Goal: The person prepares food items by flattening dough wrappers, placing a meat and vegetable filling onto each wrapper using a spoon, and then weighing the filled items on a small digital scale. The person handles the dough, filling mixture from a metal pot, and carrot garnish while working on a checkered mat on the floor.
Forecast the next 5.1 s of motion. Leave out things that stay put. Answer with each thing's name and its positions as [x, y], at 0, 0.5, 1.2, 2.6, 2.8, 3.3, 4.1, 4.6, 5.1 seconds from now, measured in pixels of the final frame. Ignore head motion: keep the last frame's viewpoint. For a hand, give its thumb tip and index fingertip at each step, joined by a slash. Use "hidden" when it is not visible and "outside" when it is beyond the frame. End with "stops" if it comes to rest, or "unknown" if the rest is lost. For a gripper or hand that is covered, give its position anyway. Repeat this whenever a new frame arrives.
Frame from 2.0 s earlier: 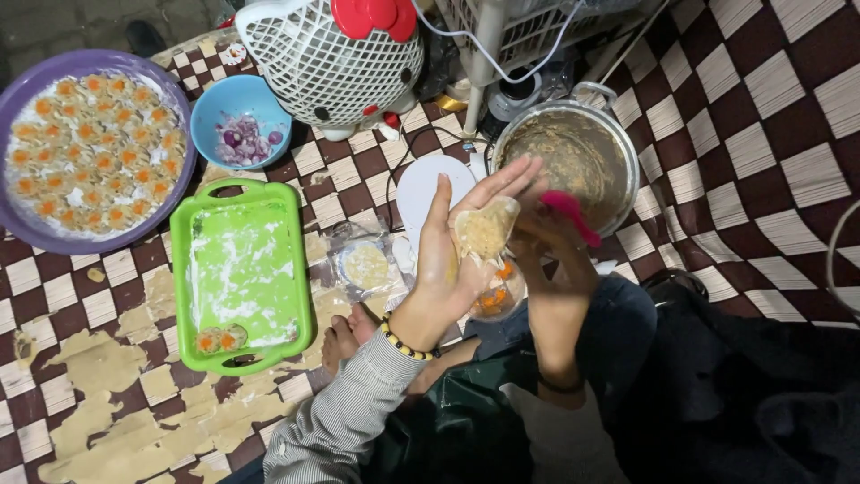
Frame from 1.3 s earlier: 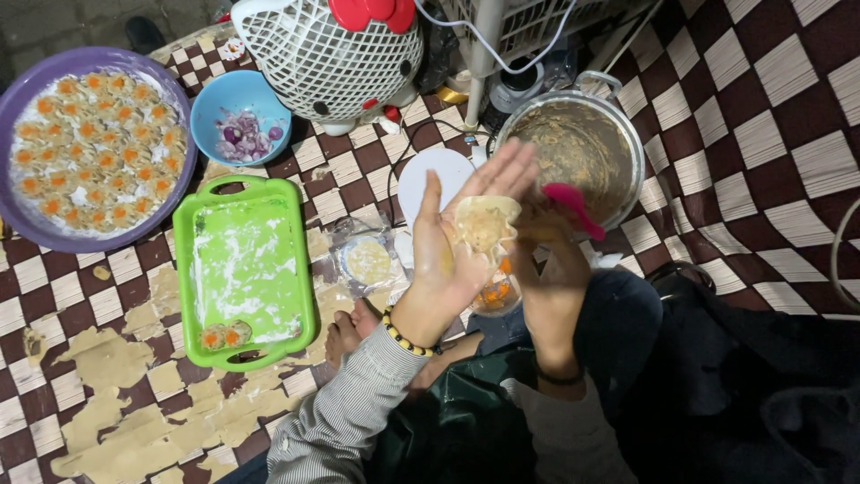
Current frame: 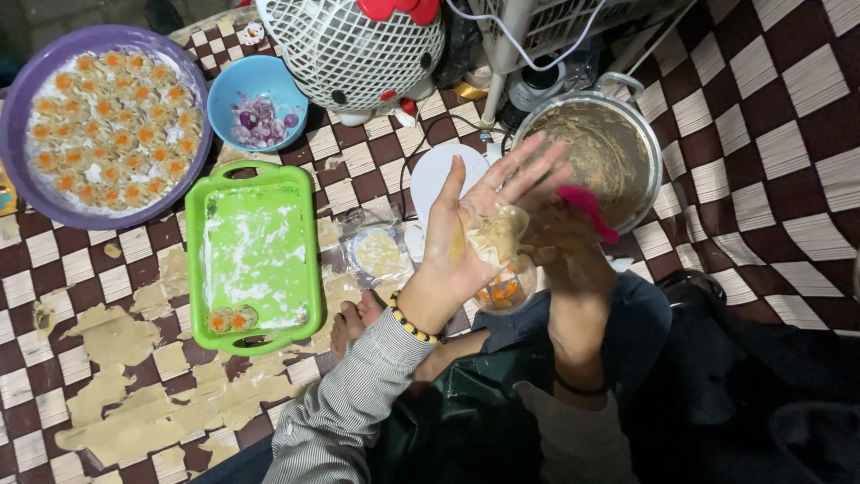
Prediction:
filled pleated dumpling: [494, 235] [497, 252] [497, 256] [491, 244] [489, 242] [485, 246] [466, 213] [497, 246] [492, 238]
left hand: [459, 151]/[540, 139] [483, 157]/[563, 155] [490, 161]/[560, 165] [441, 147]/[537, 119] [436, 140]/[538, 116] [437, 142]/[541, 119] [415, 169]/[471, 121] [437, 142]/[532, 114] [445, 145]/[537, 128]
right hand: [540, 246]/[535, 241] [530, 251]/[529, 250] [526, 243]/[526, 245] [507, 282]/[550, 209] [509, 284]/[553, 212] [458, 287]/[521, 173] [502, 237]/[568, 193] [461, 271]/[556, 167] [460, 228]/[544, 176]

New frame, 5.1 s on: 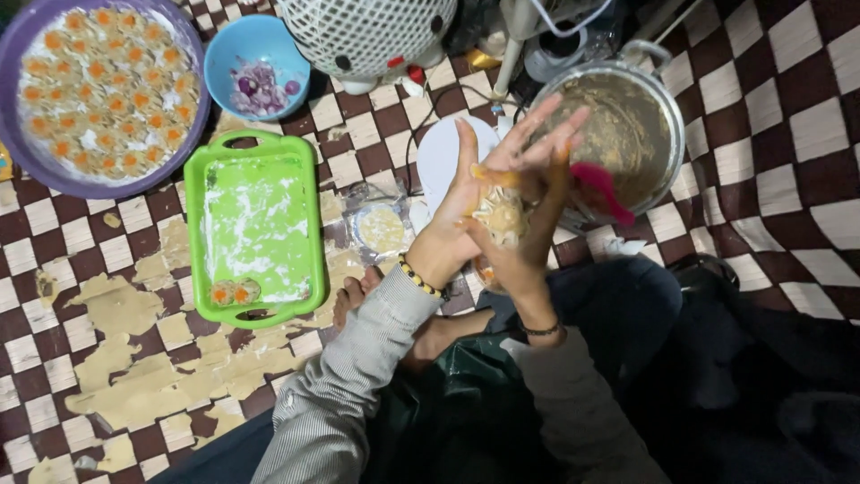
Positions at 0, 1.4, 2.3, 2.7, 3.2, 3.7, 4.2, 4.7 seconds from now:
filled pleated dumpling: [500, 218] [425, 141] [434, 145] [434, 145] [433, 144] [441, 145] [445, 147] [474, 164]
left hand: [453, 115]/[554, 98] [379, 111]/[412, 90] [394, 109]/[425, 92] [397, 110]/[425, 91] [396, 108]/[421, 88] [402, 106]/[432, 87] [405, 103]/[449, 73] [442, 111]/[492, 83]
right hand: [466, 206]/[560, 152] [497, 252]/[496, 237] [494, 256]/[491, 240] [498, 249]/[495, 246] [491, 261]/[498, 245] [483, 256]/[490, 239] [500, 244]/[491, 232] [503, 264]/[498, 259]

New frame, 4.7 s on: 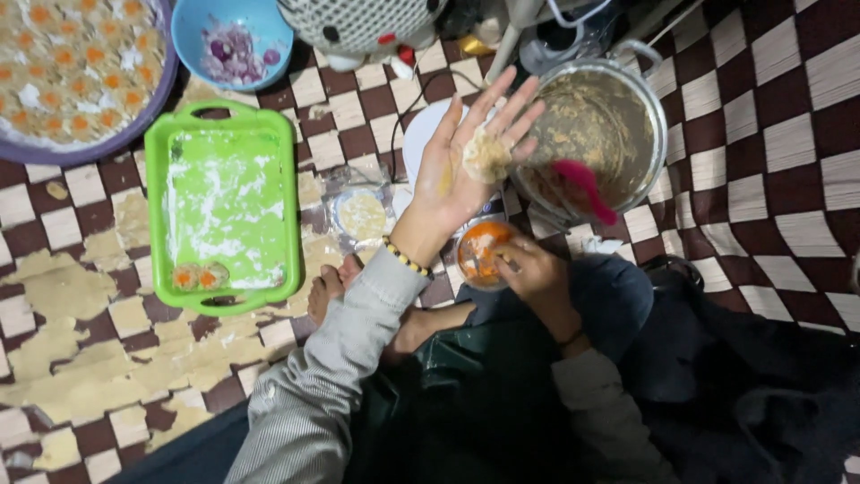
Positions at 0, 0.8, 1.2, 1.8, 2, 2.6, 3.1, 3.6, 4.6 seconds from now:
filled pleated dumpling: [486, 156] [497, 174] [497, 179] [498, 181] [489, 174] [486, 166] [496, 170] stops
left hand: [459, 98]/[512, 74] [483, 111]/[536, 93] [512, 146]/[534, 92] [514, 180]/[533, 87] [493, 151]/[522, 83] [447, 107]/[501, 69] [454, 111]/[511, 71] [456, 109]/[510, 72] [475, 111]/[520, 78]
right hand: [499, 259]/[494, 253] [520, 176]/[527, 162] [532, 170]/[539, 160] [557, 169]/[569, 160] [574, 203]/[586, 195] [541, 230]/[560, 201] [495, 227]/[508, 169] [483, 226]/[498, 166] [497, 199]/[506, 153]

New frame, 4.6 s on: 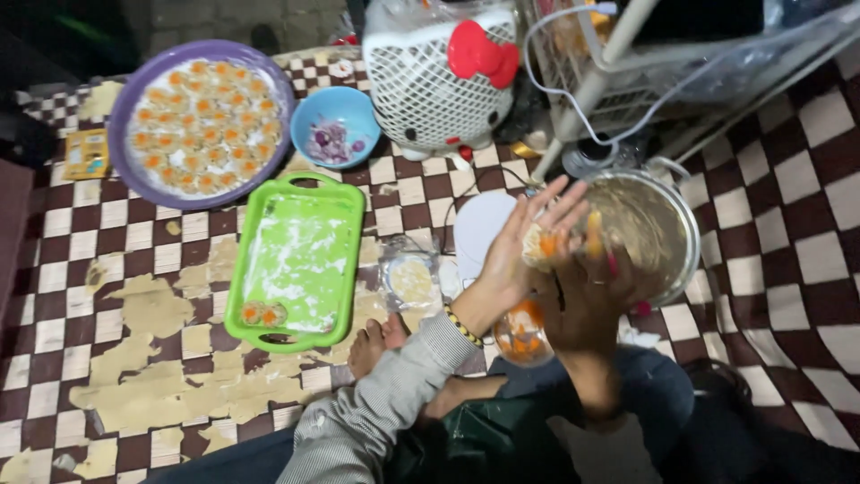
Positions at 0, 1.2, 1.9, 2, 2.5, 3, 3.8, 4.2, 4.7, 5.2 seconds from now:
filled pleated dumpling: [543, 246] [541, 266] [534, 270] [531, 269] [573, 247] [396, 243] [297, 311] [293, 307] [294, 309] [298, 304]
left hand: [525, 197]/[563, 175] [512, 193]/[583, 189] [499, 188]/[577, 179] [497, 188]/[577, 182] [561, 220]/[577, 211] [417, 224]/[433, 231] [323, 300]/[320, 298] [310, 298]/[316, 295] [303, 302]/[313, 294] [357, 273]/[362, 271]
right hand: [539, 269]/[548, 232] [576, 253]/[607, 212] [485, 279]/[606, 202] [487, 275]/[608, 203] [513, 264]/[642, 196] [506, 304]/[565, 235] [487, 321]/[517, 267] [487, 314]/[514, 267] [491, 313]/[523, 266] [576, 299]/[604, 267]

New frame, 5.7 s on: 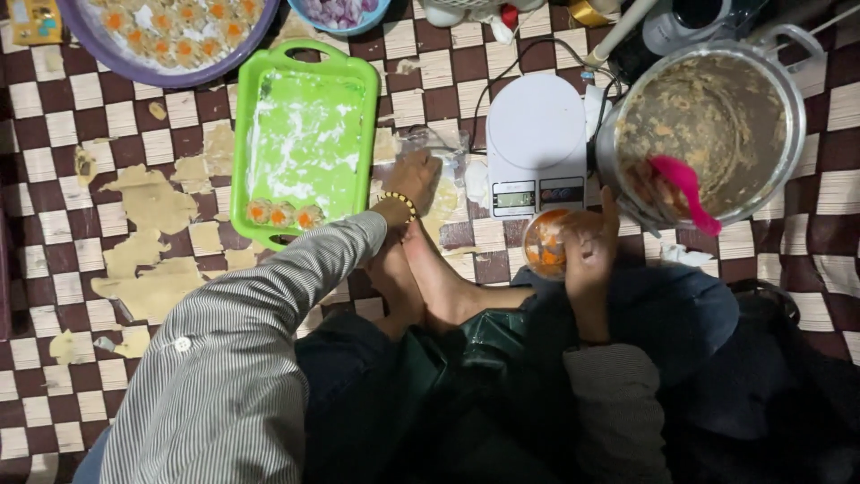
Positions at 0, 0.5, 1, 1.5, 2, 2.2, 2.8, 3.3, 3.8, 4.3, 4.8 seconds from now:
round dough wrapper: [438, 196] [438, 196] [438, 196] [438, 196] [447, 171] [444, 166] [454, 167] [503, 149] [541, 167] [507, 200] [484, 212]
metal spoon: [636, 218] [636, 218] [636, 218] [636, 218] [636, 218] [636, 218] [636, 218] [636, 218] [636, 218] [636, 218] [625, 173]
left hand: [430, 182]/[434, 168] [430, 168]/[429, 166] [429, 171]/[428, 168] [433, 170]/[426, 167] [435, 169]/[437, 166] [426, 160]/[427, 159] [439, 167]/[442, 165] [429, 168]/[433, 163] [523, 127]/[565, 138] [524, 188]/[540, 189] [496, 203]/[508, 204]
right hand: [563, 230]/[611, 195] [547, 224]/[582, 184] [545, 226]/[556, 206] [525, 215]/[549, 171] [434, 181]/[441, 137] [444, 175]/[458, 133] [469, 154]/[498, 135] [520, 145]/[542, 119] [579, 160]/[619, 121] [655, 220]/[678, 213] [618, 198]/[627, 193]

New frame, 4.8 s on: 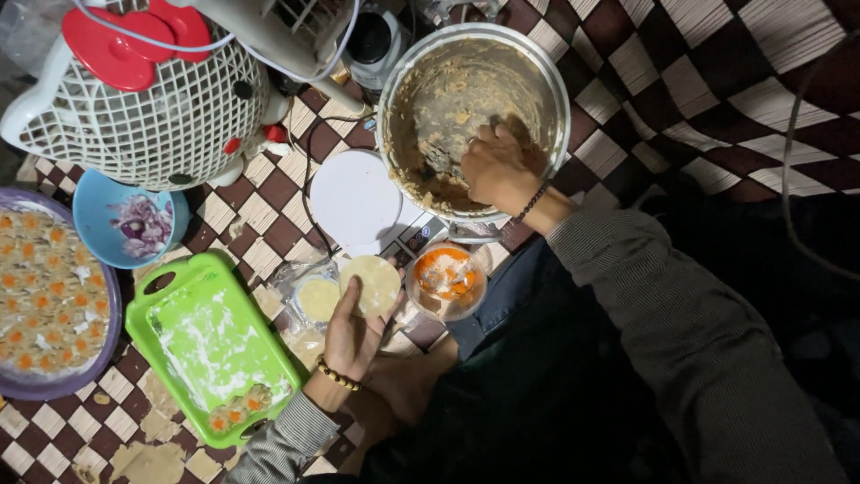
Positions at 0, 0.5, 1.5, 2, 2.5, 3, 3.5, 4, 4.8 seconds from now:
round dough wrapper: [370, 285] [385, 249] [403, 244] [407, 238] [397, 234] [395, 232] [398, 233] [387, 227] [406, 195]
metal spoon: [454, 167] [451, 127] [472, 182] [468, 184] [467, 152] [467, 160] [470, 177] [456, 161] [485, 225]
left hand: [356, 286]/[373, 273] [370, 248]/[393, 231] [393, 243]/[414, 231] [395, 232]/[420, 228] [386, 233]/[405, 224] [382, 230]/[397, 219] [386, 234]/[400, 225] [369, 219]/[379, 210] [362, 198]/[399, 163]
right hand: [472, 185]/[479, 172] [478, 134]/[483, 152] [510, 203]/[520, 198] [496, 189]/[492, 191] [510, 157]/[502, 164] [514, 188]/[529, 184] [505, 194]/[509, 196] [507, 164]/[502, 167] [511, 244]/[505, 219]

